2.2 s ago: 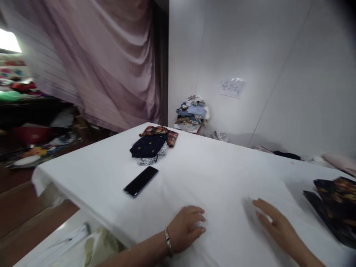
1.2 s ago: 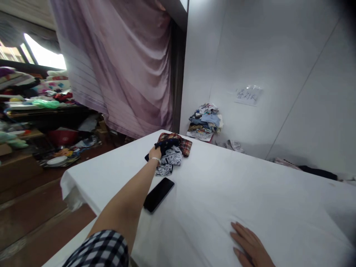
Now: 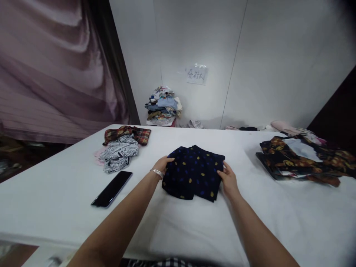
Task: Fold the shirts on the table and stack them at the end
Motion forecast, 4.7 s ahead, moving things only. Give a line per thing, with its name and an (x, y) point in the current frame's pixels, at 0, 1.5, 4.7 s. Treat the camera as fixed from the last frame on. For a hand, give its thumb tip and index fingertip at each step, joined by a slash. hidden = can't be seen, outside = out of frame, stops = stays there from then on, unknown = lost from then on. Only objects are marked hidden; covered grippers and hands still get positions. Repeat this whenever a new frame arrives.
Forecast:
navy shirt with yellow and blue dots: (194, 173) (215, 178) (206, 160)
left hand: (175, 160)/(175, 159) (195, 167)/(191, 160) (181, 174)/(185, 173)
right hand: (217, 170)/(222, 160) (234, 178)/(228, 180) (218, 184)/(212, 185)

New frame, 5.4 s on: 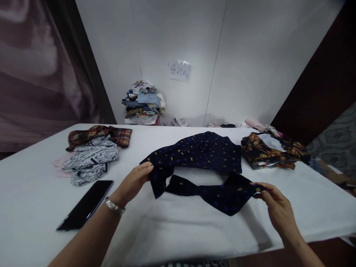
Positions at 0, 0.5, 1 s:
navy shirt with yellow and blue dots: (197, 157) (196, 166) (193, 165)
left hand: (154, 164)/(156, 173) (151, 159)/(150, 157) (154, 143)/(147, 137)
right hand: (258, 189)/(254, 185) (252, 185)/(249, 181) (244, 183)/(241, 181)

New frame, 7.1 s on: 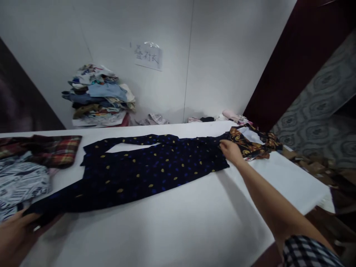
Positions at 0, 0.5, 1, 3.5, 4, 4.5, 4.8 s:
navy shirt with yellow and blue dots: (156, 169) (153, 180) (149, 204) (144, 207) (149, 203) (152, 204) (155, 203)
right hand: (221, 144)/(220, 141) (234, 167)/(232, 165) (225, 180)/(222, 176) (193, 231)/(177, 228) (224, 189)/(214, 180) (225, 190)/(215, 183) (225, 185)/(219, 181)

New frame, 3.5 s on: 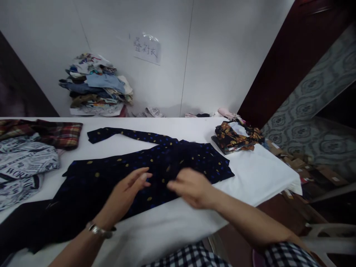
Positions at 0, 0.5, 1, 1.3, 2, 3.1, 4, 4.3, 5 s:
navy shirt with yellow and blue dots: (147, 171) (149, 178) (151, 178) (153, 179) (151, 179) (150, 180) (152, 187) (149, 184) (148, 180)
left hand: (146, 175)/(148, 171) (144, 186)/(143, 182) (84, 198)/(89, 185) (107, 215)/(101, 198) (105, 218)/(104, 203) (63, 247)/(95, 221) (106, 164)/(106, 168) (104, 155)/(102, 162) (103, 156)/(103, 159)
right hand: (183, 189)/(172, 184) (212, 171)/(204, 164) (212, 172)/(205, 167) (213, 168)/(209, 166) (220, 175)/(214, 168) (225, 173)/(218, 169) (147, 139)/(149, 136) (163, 123)/(164, 126) (170, 115)/(171, 113)

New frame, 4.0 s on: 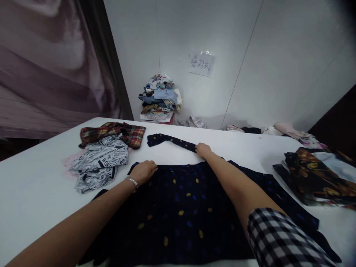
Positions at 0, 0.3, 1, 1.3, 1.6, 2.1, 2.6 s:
navy shirt with yellow and blue dots: (192, 208) (189, 202) (190, 199) (191, 202) (193, 210) (201, 217) (196, 214)
left hand: (157, 168)/(156, 171) (157, 159)/(154, 165) (156, 160)/(155, 162) (151, 162)/(156, 159) (144, 173)/(149, 175) (136, 203)/(149, 200) (131, 215)/(148, 199)
right hand: (192, 149)/(194, 147) (210, 135)/(211, 138) (222, 128)/(222, 125) (229, 130)/(231, 127) (268, 153)/(269, 143) (319, 211)/(308, 188) (258, 182)/(260, 175)

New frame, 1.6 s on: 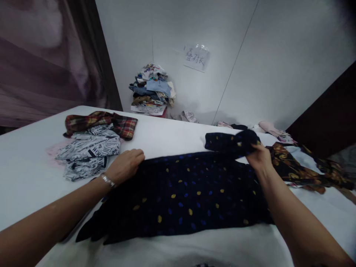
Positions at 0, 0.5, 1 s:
navy shirt with yellow and blue dots: (184, 193) (191, 198) (186, 197)
left hand: (137, 162)/(143, 164) (130, 189)/(143, 186) (125, 199)/(141, 186)
right hand: (250, 145)/(251, 137) (282, 189)/(276, 173) (240, 170)/(242, 164)

